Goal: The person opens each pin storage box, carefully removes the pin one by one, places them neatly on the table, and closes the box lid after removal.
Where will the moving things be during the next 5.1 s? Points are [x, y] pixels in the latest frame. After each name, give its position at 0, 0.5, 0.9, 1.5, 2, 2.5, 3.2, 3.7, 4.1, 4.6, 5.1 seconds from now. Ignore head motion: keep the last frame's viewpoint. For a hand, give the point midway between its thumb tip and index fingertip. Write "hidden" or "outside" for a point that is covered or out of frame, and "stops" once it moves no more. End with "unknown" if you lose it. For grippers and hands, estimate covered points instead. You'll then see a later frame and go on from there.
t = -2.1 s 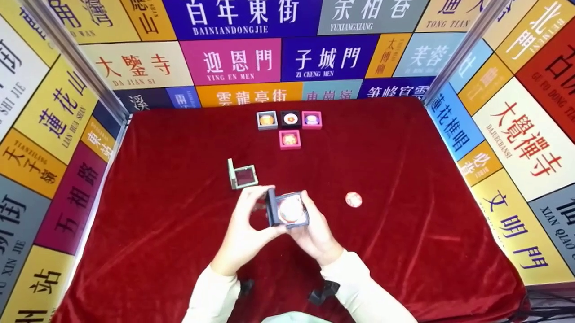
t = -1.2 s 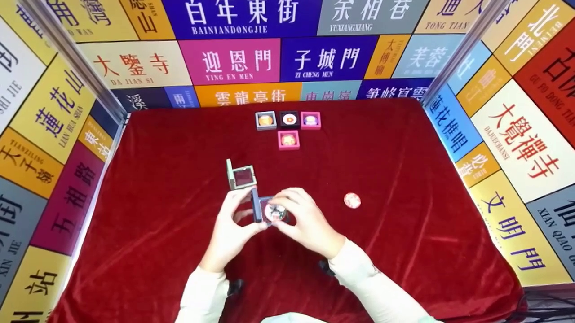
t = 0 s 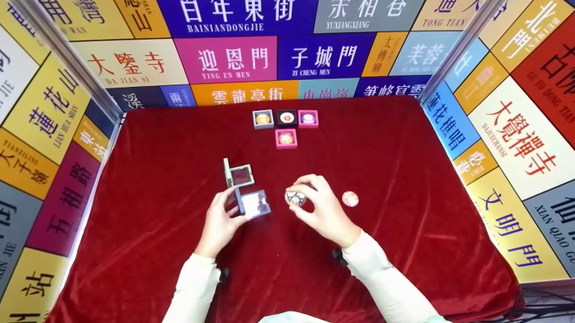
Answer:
black and white round pin: [296, 197] [300, 194] [312, 191] [329, 194] [331, 202] [333, 206] stops
left hand: [250, 198] [246, 198] [245, 200] [245, 200] [245, 199] [244, 200] [245, 202] [232, 214] [234, 236] stops
right hand: [295, 194] [299, 192] [311, 188] [327, 191] [331, 199] [332, 202] [332, 205] [331, 198] [320, 176] [304, 152] [298, 143]

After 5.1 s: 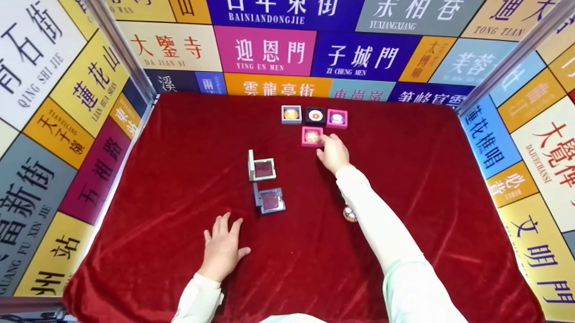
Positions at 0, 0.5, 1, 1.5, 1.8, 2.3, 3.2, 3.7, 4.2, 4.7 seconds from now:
pink pin box: [312, 136] [312, 137] [310, 140] [310, 154] [317, 160] [318, 166] [306, 183] [299, 189] [298, 189] [308, 197]
orange round pin: [312, 136] [312, 137] [310, 140] [310, 154] [317, 160] [318, 167] [306, 184] [299, 190] [298, 190] [308, 198]
left hand: [252, 230] [252, 229] [252, 229] [252, 230] [252, 230] [253, 212] [298, 187] [299, 187] [299, 187] [308, 194]
right hand: [324, 143] [324, 139] [325, 144] [328, 159] [334, 166] [335, 174] [324, 193] [317, 199] [329, 180] [320, 180]

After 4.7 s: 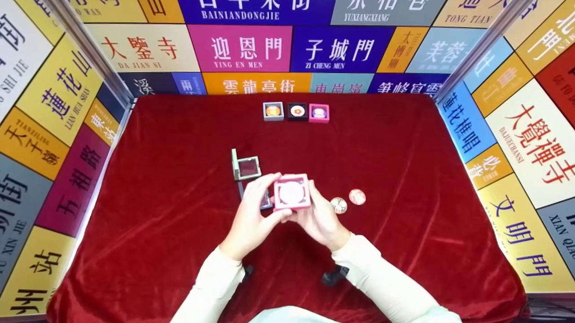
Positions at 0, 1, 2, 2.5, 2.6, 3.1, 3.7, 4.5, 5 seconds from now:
pink pin box: [291, 192] [289, 200] [283, 204] [279, 201] [279, 200] [282, 197] [277, 199] [276, 199] [267, 201]
orange round pin: [291, 193] [287, 201] [281, 205] [277, 203] [277, 202] [288, 196] [282, 197] [313, 184] [362, 188]
left hand: [291, 189] [300, 193] [299, 196] [295, 192] [293, 191] [276, 190] [272, 191] [267, 192] [258, 193]
right hand: [302, 174] [298, 180] [291, 182] [292, 183] [294, 183] [299, 177] [282, 190] [310, 180] [357, 180]

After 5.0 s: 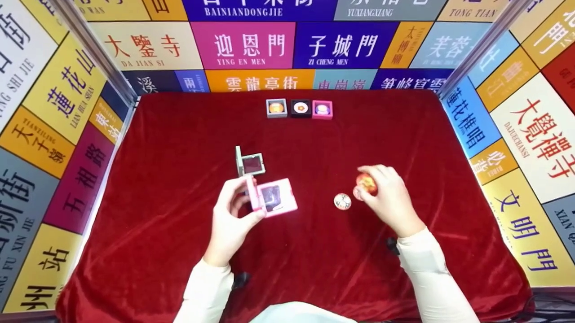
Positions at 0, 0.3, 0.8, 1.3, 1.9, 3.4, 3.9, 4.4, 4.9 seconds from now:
pink pin box: [273, 197] [273, 198] [267, 196] [265, 193] [254, 145] [250, 141] stops
orange round pin: [367, 184] [370, 198] [362, 210] stops
left hand: [264, 189] [264, 190] [259, 191] [255, 186] [248, 134] [240, 121] [230, 156] [234, 191] [197, 215]
right hand: [362, 176] [369, 191] [362, 204] [361, 205] [360, 207] [361, 208] [364, 199] [350, 142] [330, 107]

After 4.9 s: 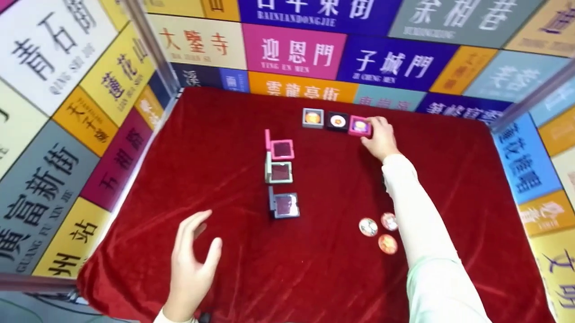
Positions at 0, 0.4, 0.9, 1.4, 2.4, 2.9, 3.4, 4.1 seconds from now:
pink pin box: [360, 127] [357, 126] [361, 126] [364, 162] [338, 210] [339, 213] [339, 217] [339, 224]
purple and yellow round pin: [360, 127] [358, 126] [362, 126] [363, 162] [338, 210] [339, 213] [340, 218] [339, 225]
left hand: [220, 221] [198, 229] [202, 224] [230, 218] [331, 216] [336, 213] [333, 211] [354, 218]
right hand: [369, 126] [366, 123] [367, 120] [372, 154] [345, 203] [342, 212] [359, 198] [351, 205]

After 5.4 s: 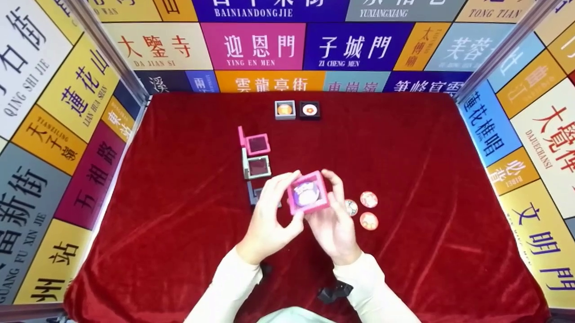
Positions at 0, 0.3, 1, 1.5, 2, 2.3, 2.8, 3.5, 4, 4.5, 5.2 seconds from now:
pink pin box: [308, 193] [306, 198] [303, 200] [307, 199] [303, 200] [300, 203] [303, 205] [297, 206] [299, 208] [297, 203] [292, 199]
purple and yellow round pin: [307, 194] [304, 199] [299, 199] [304, 199] [301, 201] [297, 204] [301, 206] [294, 206] [295, 209] [297, 203] [295, 198]
left hand: [308, 190] [316, 194] [313, 194] [315, 194] [312, 194] [316, 196] [318, 195] [316, 196] [316, 196] [306, 189] [287, 195]
right hand: [332, 179] [321, 186] [325, 186] [317, 185] [316, 182] [311, 186] [310, 186] [308, 187] [309, 191] [312, 187] [306, 188]

